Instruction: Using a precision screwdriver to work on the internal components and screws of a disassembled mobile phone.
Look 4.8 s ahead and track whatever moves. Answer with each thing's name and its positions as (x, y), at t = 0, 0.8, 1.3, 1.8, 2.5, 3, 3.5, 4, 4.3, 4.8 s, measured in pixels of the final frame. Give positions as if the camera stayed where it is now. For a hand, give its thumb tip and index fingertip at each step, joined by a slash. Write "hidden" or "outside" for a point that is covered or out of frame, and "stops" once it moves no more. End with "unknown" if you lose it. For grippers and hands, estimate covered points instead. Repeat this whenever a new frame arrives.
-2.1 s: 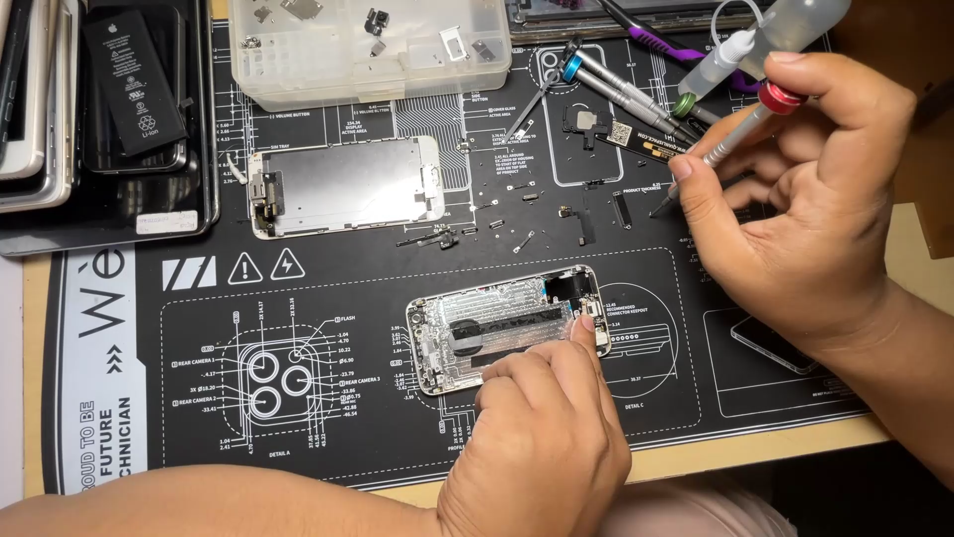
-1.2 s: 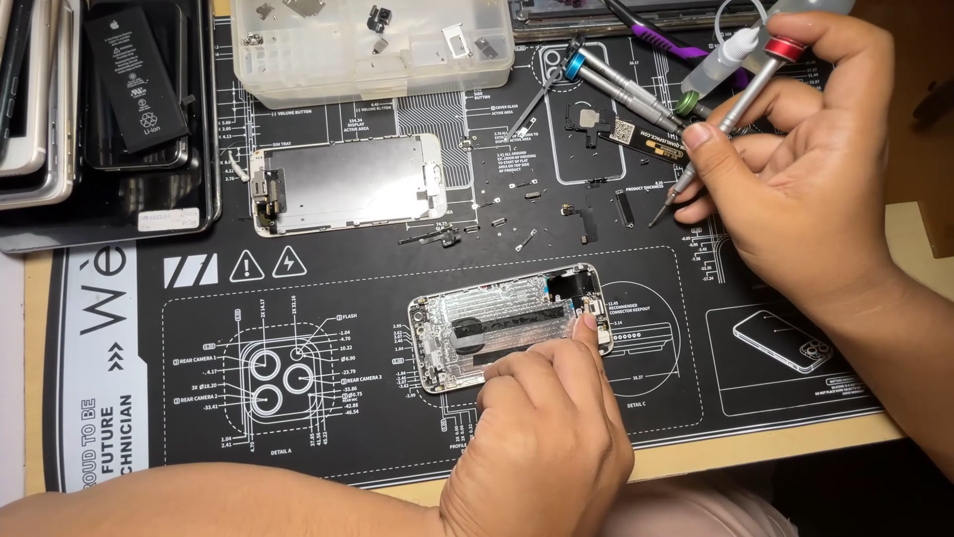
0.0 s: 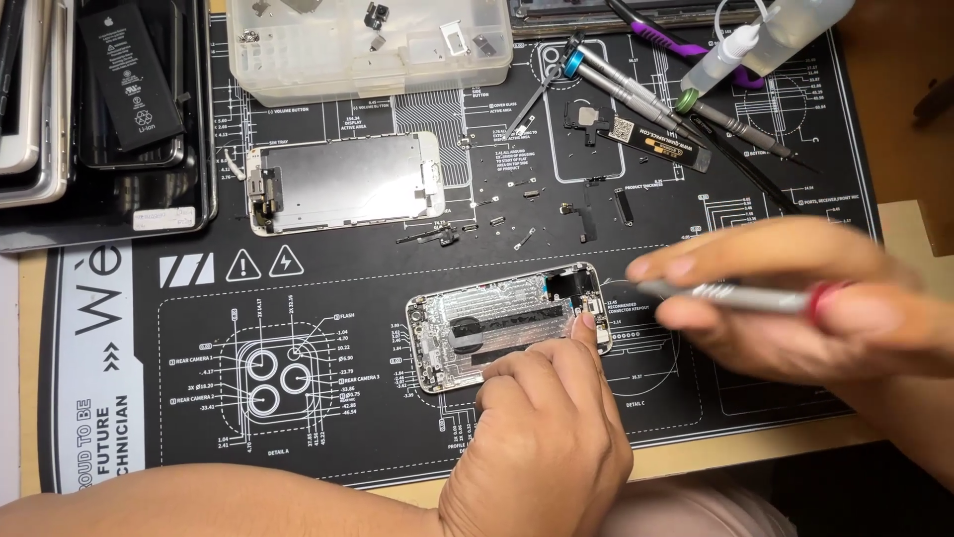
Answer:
silver precision screwdriver with red cap: (738, 298) (676, 289) (661, 287) (649, 290) (645, 298) (645, 296) (652, 293) (643, 292) stops
left hand: (582, 328)/(565, 326) (574, 344)/(583, 309) (575, 351)/(588, 308) (577, 348)/(583, 312) (581, 338)/(574, 319) (583, 331)/(569, 325) (576, 339)/(580, 315) (584, 333)/(574, 318) (579, 341)/(570, 325) (576, 355)/(583, 305)
right hand: (673, 315)/(684, 273) (633, 313)/(754, 258) (621, 315)/(715, 262) (613, 315)/(693, 269) (631, 316)/(675, 291) (629, 317)/(679, 286) (645, 301)/(683, 269) (641, 317)/(673, 269) (632, 306)/(667, 281) (631, 308)/(662, 271)

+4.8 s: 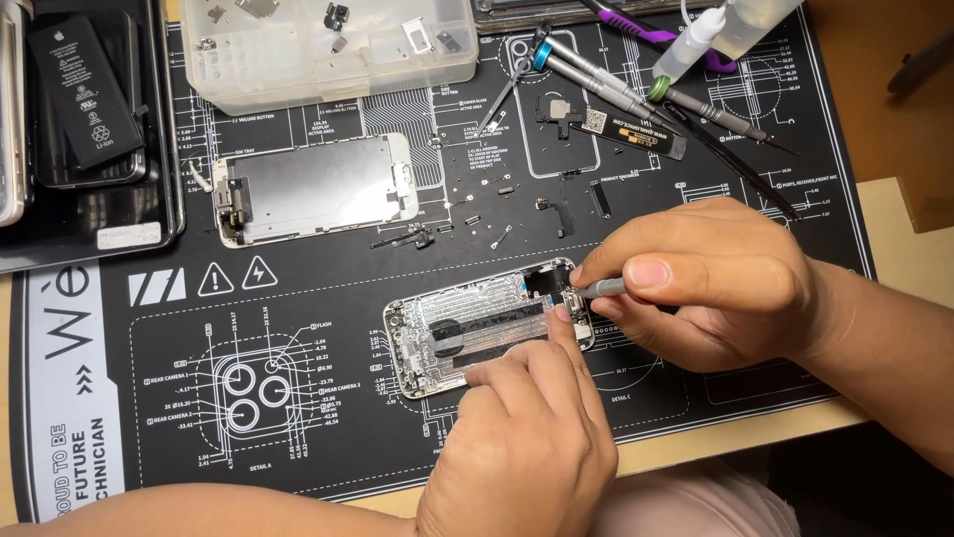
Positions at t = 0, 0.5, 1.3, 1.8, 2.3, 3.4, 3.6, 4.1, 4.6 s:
silver precision screwdriver with red cap: (608, 286) (610, 288) (606, 289) (610, 290) (808, 96) (728, 69) (723, 77) (710, 80) (712, 83)
left hand: (553, 354)/(559, 302) (560, 328)/(553, 316) (561, 328)/(551, 328) (563, 331)/(550, 328) (567, 319)/(544, 341) (573, 304)/(543, 324) (573, 308)/(549, 317) (572, 305)/(547, 325) (566, 301)/(543, 326)
right hand: (605, 303)/(630, 266) (618, 297)/(634, 269) (602, 306)/(627, 273) (610, 307)/(638, 278) (775, 100)/(783, 99) (696, 80)/outside (692, 84)/outside (680, 82)/outside (687, 84)/outside

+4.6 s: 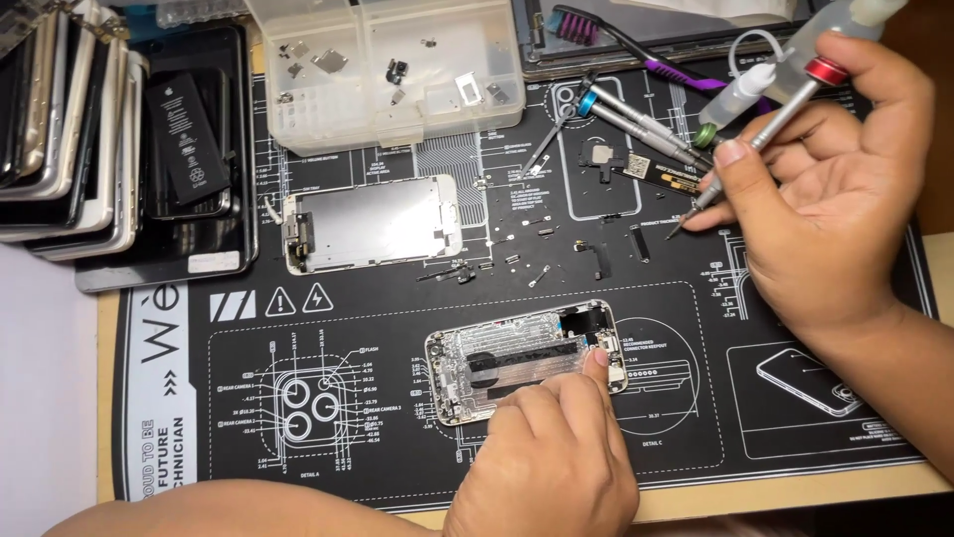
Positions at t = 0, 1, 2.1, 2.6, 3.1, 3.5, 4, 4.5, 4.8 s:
silver precision screwdriver with red cap: (754, 146) (760, 150) (667, 359) (663, 366) (660, 368) (657, 371) (646, 368) (647, 375) (646, 377)
left hand: (597, 350)/(574, 373) (593, 351)/(567, 388) (588, 379)/(578, 347) (589, 383)/(585, 343) (583, 393)/(589, 343) (581, 384)/(587, 343) stops
right hand: (730, 144)/(825, 54) (731, 149)/(841, 52) (636, 371)/(725, 351) (635, 376)/(723, 368) (631, 378)/(713, 367) (635, 388)/(674, 373) (639, 384)/(688, 386) (637, 384)/(658, 373) (651, 388)/(666, 375)

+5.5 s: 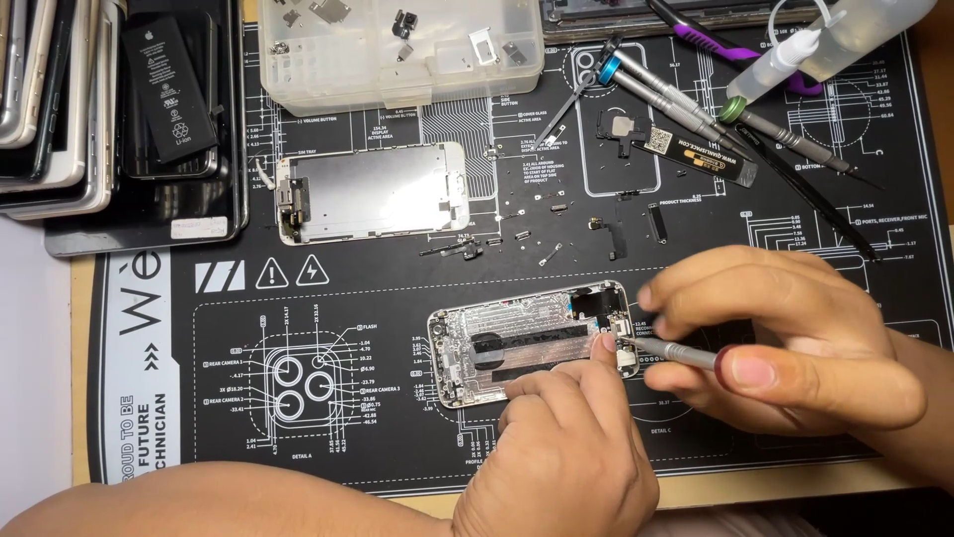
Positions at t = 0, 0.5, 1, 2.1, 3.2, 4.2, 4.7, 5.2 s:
silver precision screwdriver with red cap: (678, 354) (669, 411) (686, 358) (676, 361) (694, 372) (684, 356) (685, 365) (677, 360)
left hand: (598, 376)/(605, 325) (600, 403)/(602, 329) (590, 390)/(609, 328) (588, 378)/(603, 328) (601, 376)/(608, 327) (605, 369)/(609, 328) (603, 367)/(610, 328) (607, 379)/(608, 330)
right hand: (657, 365)/(696, 346) (703, 468)/(644, 366) (650, 374)/(701, 351) (652, 374)/(655, 337) (720, 404)/(661, 358) (695, 375)/(696, 342) (722, 384)/(655, 342) (692, 377)/(659, 348)

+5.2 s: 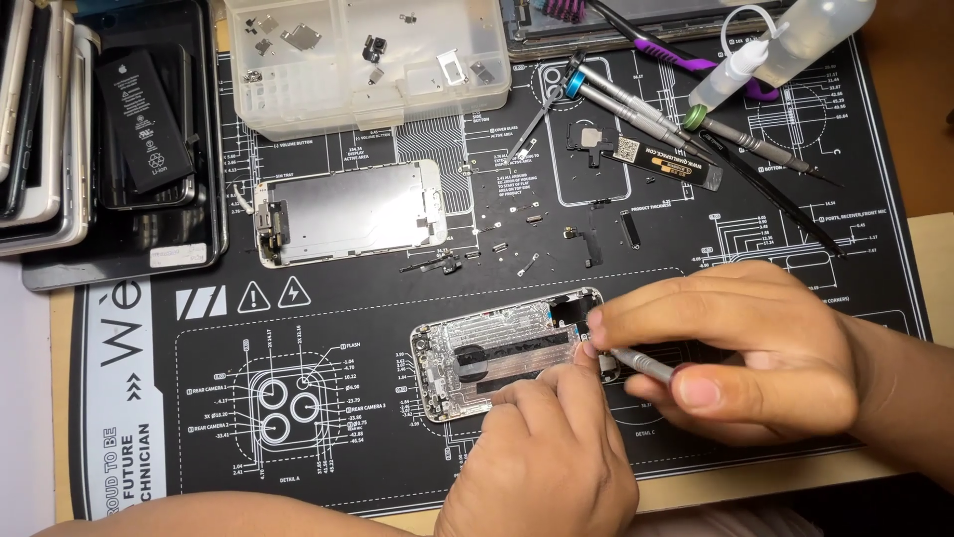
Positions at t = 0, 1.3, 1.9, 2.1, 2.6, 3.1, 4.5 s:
silver precision screwdriver with red cap: (645, 365) (755, 306) (830, 178) (828, 121) (774, 115) (780, 121) (742, 152)
left hand: (583, 387)/(582, 339) (586, 368)/(605, 329) (586, 348)/(572, 358) (568, 380)/(579, 332) (562, 371)/(578, 332) (562, 376)/(579, 331) (561, 381)/(556, 382)
right hand: (661, 381)/(628, 355) (709, 317)/(812, 270) (796, 194)/outside (802, 133)/outside (761, 121)/(883, 27) (770, 122)/(870, 23) (734, 158)/(823, 53)

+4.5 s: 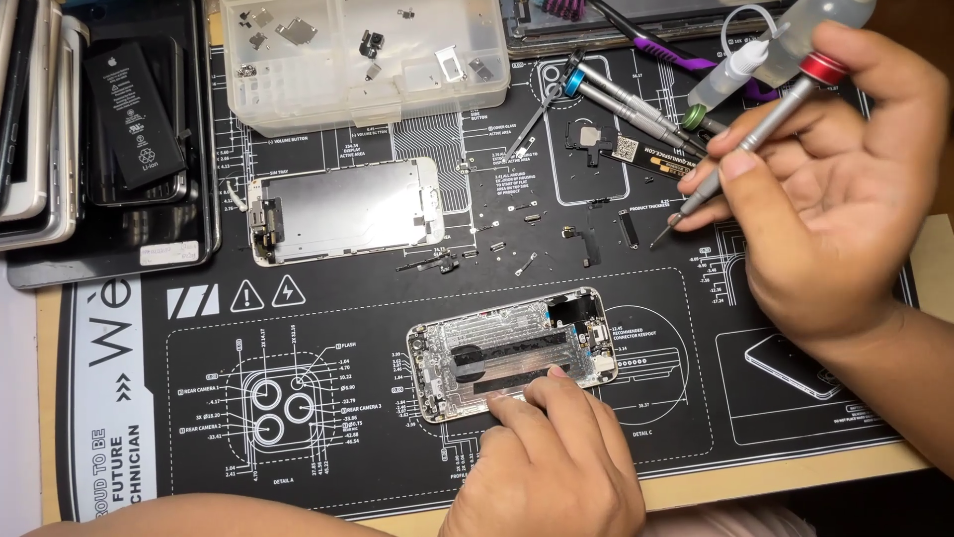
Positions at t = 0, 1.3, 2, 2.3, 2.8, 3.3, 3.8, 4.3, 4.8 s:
silver precision screwdriver with red cap: (744, 151) (654, 359) (646, 378) (648, 383) (648, 380) (653, 380) (635, 388) (642, 384) (637, 374)
right hand: (735, 156)/(827, 51) (648, 371)/(701, 347) (624, 393)/(682, 393) (650, 392)/(657, 388) (682, 405)/(631, 357) (670, 399)/(617, 362) (655, 413)/(631, 375) (671, 400)/(652, 380) (636, 403)/(666, 389)

